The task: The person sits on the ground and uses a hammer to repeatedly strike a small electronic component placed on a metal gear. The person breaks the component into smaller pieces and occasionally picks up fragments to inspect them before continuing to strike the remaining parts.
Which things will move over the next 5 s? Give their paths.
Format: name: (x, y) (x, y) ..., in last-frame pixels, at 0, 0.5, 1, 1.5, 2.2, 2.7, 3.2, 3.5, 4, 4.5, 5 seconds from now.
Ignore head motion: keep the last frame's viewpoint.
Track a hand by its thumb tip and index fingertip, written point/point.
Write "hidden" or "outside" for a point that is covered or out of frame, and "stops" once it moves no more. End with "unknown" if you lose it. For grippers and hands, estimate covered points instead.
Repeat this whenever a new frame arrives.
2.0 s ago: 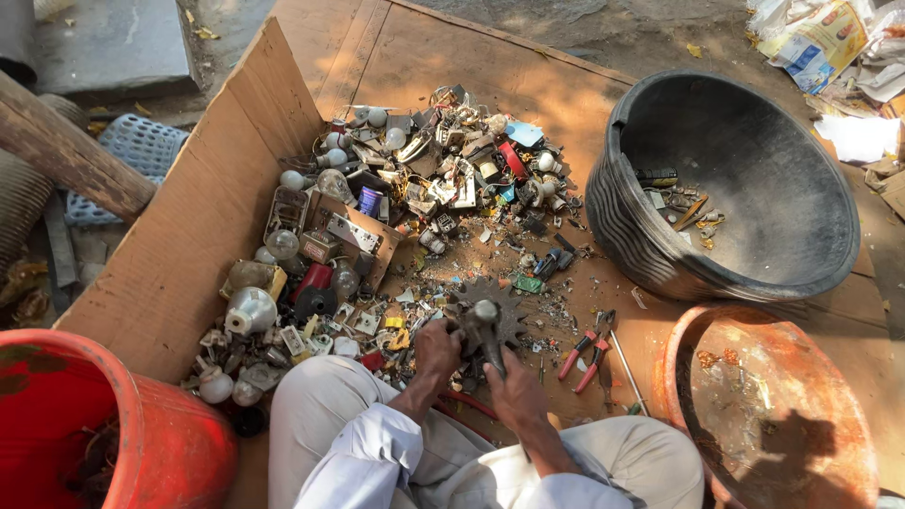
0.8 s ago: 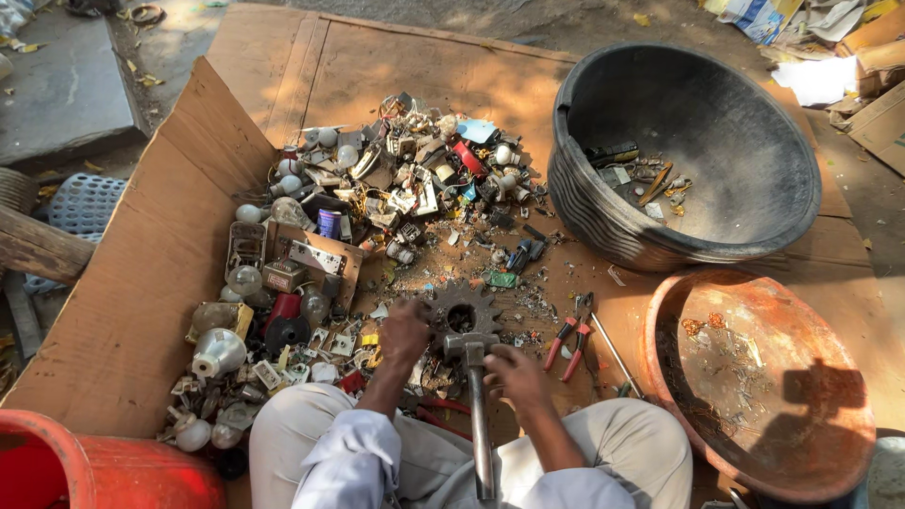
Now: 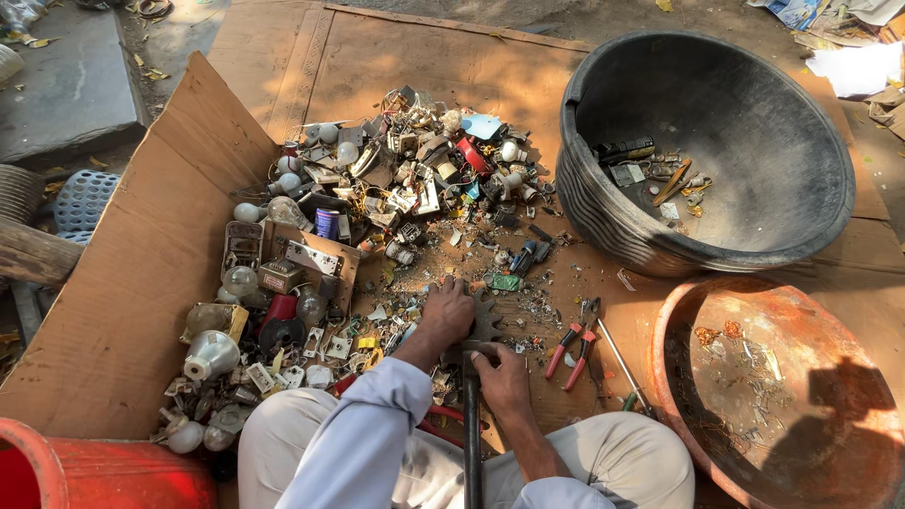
metal hammer: (471, 402) (468, 396) (475, 350) (460, 351) (476, 350) (479, 351) (480, 354) (476, 355) (443, 339) (451, 339) (451, 334)
small dark electronic component: hidden (432, 332) (427, 326) (422, 319) (406, 312) (420, 308) (433, 305) (430, 310) (404, 307) stops
left hand: (466, 323)/(462, 308) (436, 336)/(435, 319) (421, 330)/(426, 315) (415, 333)/(414, 313) (389, 308)/(396, 304) (366, 324)/(362, 318) (436, 304)/(440, 286) (430, 318)/(433, 294) (390, 307)/(408, 301) stops
right hand: (474, 353)/(476, 346) (461, 382)/(465, 390) (464, 356)/(474, 342) (457, 362)/(474, 339) (466, 354)/(470, 343) (470, 354)/(473, 342) (469, 357)/(472, 352) (464, 353)/(466, 349) (440, 347)/(454, 327) (446, 346)/(458, 326) (446, 339)/(462, 319)

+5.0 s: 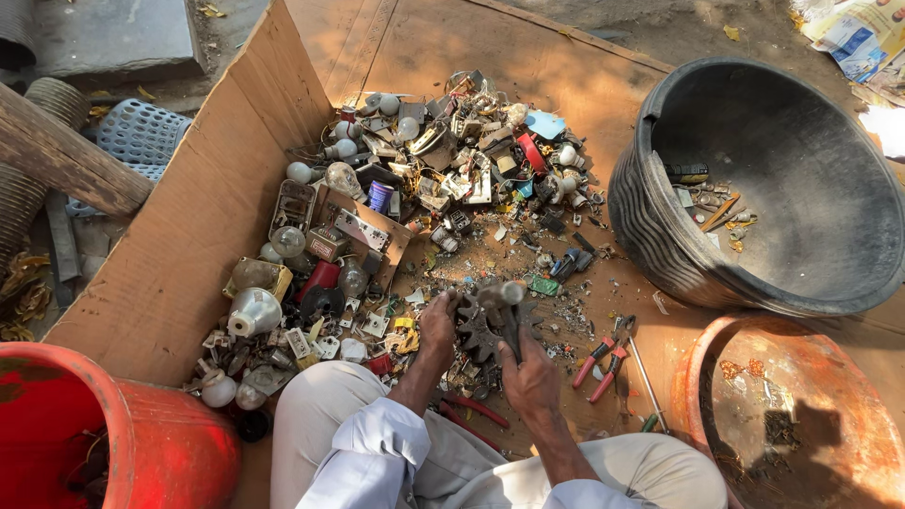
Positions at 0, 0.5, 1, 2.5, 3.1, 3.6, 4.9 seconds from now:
metal hammer: (511, 339) (521, 373) (520, 356) (512, 415) stops
small dark electronic component: (454, 300) (464, 304) (464, 308) hidden (506, 363) (440, 318) (498, 351)
left hand: (442, 296)/(459, 295) (474, 318)/(473, 311) (475, 318)/(471, 313) (493, 332)/(501, 330) (499, 365)/(491, 341) (446, 316)/(444, 309) (495, 341)/(493, 358)
right hand: (503, 343)/(518, 325) (515, 362)/(511, 368) (508, 353)/(513, 349) (518, 384)/(528, 369) (528, 377)/(518, 369) (686, 363)/(676, 366) (504, 356)/(501, 347)

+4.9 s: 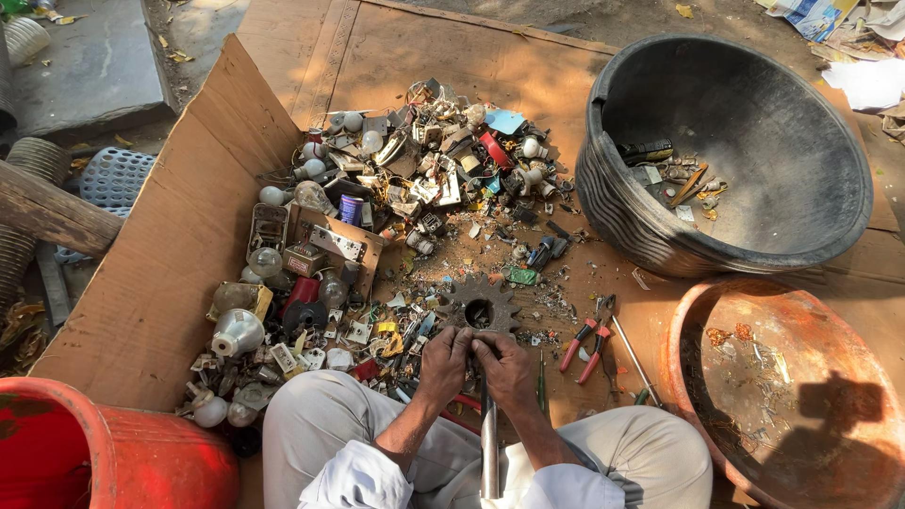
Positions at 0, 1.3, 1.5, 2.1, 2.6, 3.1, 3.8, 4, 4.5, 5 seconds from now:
small dark electronic component: (471, 339) (477, 335) (479, 337) (427, 297) hidden hidden hidden hidden (439, 311) (433, 318)
left hand: (467, 330)/(469, 347) (474, 333)/(476, 332) (475, 334)/(476, 333) (433, 297)/(436, 294) (454, 310)/(456, 310) (429, 298)/(436, 279) (426, 361)/(437, 346) (443, 354)/(472, 307) (429, 308)/(427, 313) (439, 318)/(436, 325)
right hand: (477, 344)/(474, 335) (485, 340)/(477, 337) (485, 340)/(479, 338) (638, 328)/(624, 329) (528, 329)/(525, 325) (515, 330)/(513, 326) (508, 333)/(507, 328) (494, 341)/(495, 335) (532, 278)/(539, 269) (506, 248)/(499, 239)

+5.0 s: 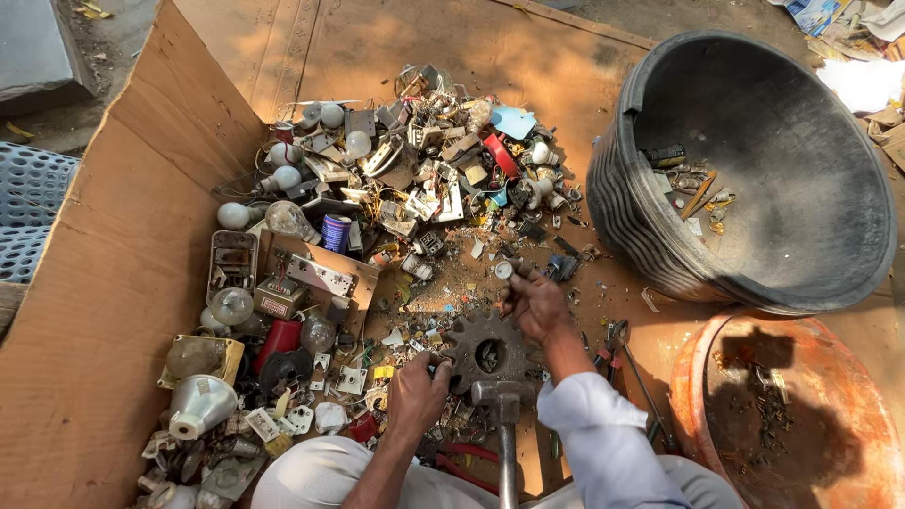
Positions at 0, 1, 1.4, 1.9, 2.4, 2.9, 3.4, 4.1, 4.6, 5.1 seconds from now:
metal hammer: (505, 441) (505, 441) (505, 441) (505, 441) (505, 441) (505, 441) (505, 441) (511, 431) (508, 444) (522, 388)
small dark electronic component: (437, 365) (440, 372) (441, 375) hidden hidden hidden hidden (415, 359) (455, 341) (449, 346)
small round silver part: (503, 270) (220, 450) (219, 450) (219, 449) (218, 449) (178, 502) outside hidden hidden hidden
left hand: (444, 367)/(439, 372) (450, 381)/(434, 369) (452, 381)/(440, 382) (455, 354)/(446, 324) (449, 348)/(439, 333) (454, 348)/(444, 330) (472, 370)/(459, 348) (431, 372)/(427, 346) (456, 356)/(455, 325) (456, 350)/(452, 339)
right hand: (516, 277)/(508, 266) (348, 364)/(340, 337) (541, 273)/(529, 265) (469, 330)/(465, 317) (229, 472)/(222, 453) outside/(189, 465) outside (505, 409)/(512, 408) (501, 423)/(502, 423) (509, 393)/(511, 378)

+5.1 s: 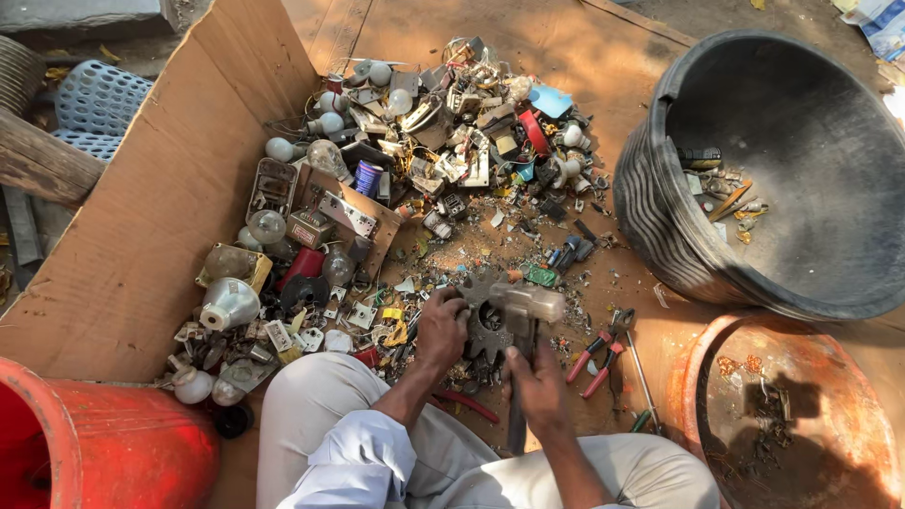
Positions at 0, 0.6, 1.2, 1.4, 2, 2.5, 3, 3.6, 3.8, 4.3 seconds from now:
metal hammer: (522, 353) (504, 340) (507, 344) (505, 338) (524, 349) (671, 411) (655, 407) (650, 399) stops
small red plastic cap: (368, 358) (368, 358) (368, 358) (368, 358) (368, 358) (368, 358) (368, 358) (368, 358) (360, 315) (261, 333)
left hand: (467, 314)/(465, 305) (463, 311)/(463, 304) (461, 311)/(462, 307) (458, 311)/(461, 304) (452, 309)/(448, 302) (471, 355)/(470, 342) (414, 367)/(409, 366) (428, 421)/(417, 411) (394, 366)/(384, 356) (431, 356)/(453, 340)
right hand: (509, 354)/(513, 342) (496, 347)/(516, 325) (496, 348)/(518, 319) (495, 342)/(514, 320) (514, 342)/(514, 338) (666, 381)/(662, 379) (648, 372)/(635, 365) (638, 365)/(625, 363) (636, 366)/(626, 366) (631, 366)/(625, 370)

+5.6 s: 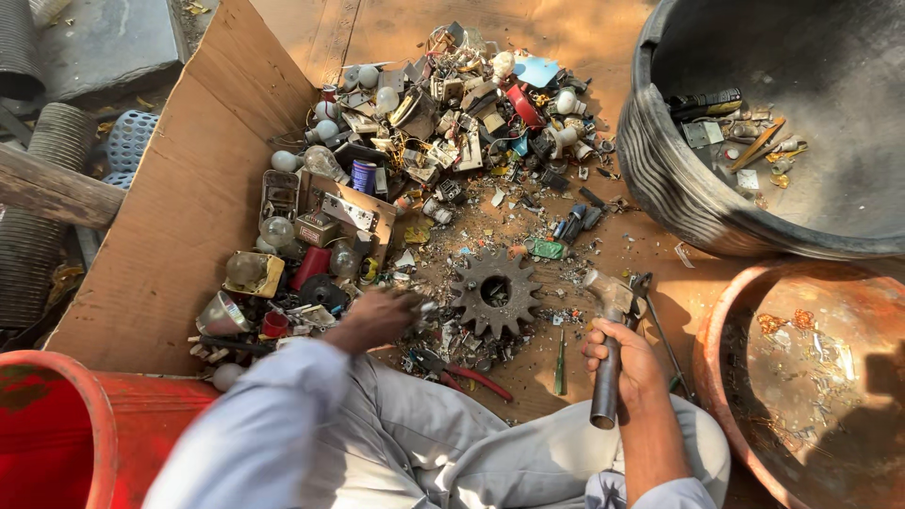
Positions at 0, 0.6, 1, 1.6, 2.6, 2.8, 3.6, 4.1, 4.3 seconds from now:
metal hammer: (609, 346) (610, 348) (528, 423) (483, 430) stops
small dark metal scrap piece: (426, 308) (448, 311) (452, 295) (440, 311) (481, 331) (435, 261) (457, 272) stops
left hand: (405, 325)/(409, 311) (439, 319)/(444, 315) (446, 303)/(460, 304) (444, 317)/(435, 317) (483, 330)/(485, 324) (442, 266)/(444, 257) (459, 271)/(457, 265) stops
right hand: (602, 320)/(600, 328) (610, 321)/(609, 323) (531, 394)/(529, 399) (594, 346)/(614, 347) (491, 344)/(513, 315) (504, 366)/(519, 339) (480, 383)/(492, 364) (479, 386)/(491, 366) (485, 388)/(503, 373)

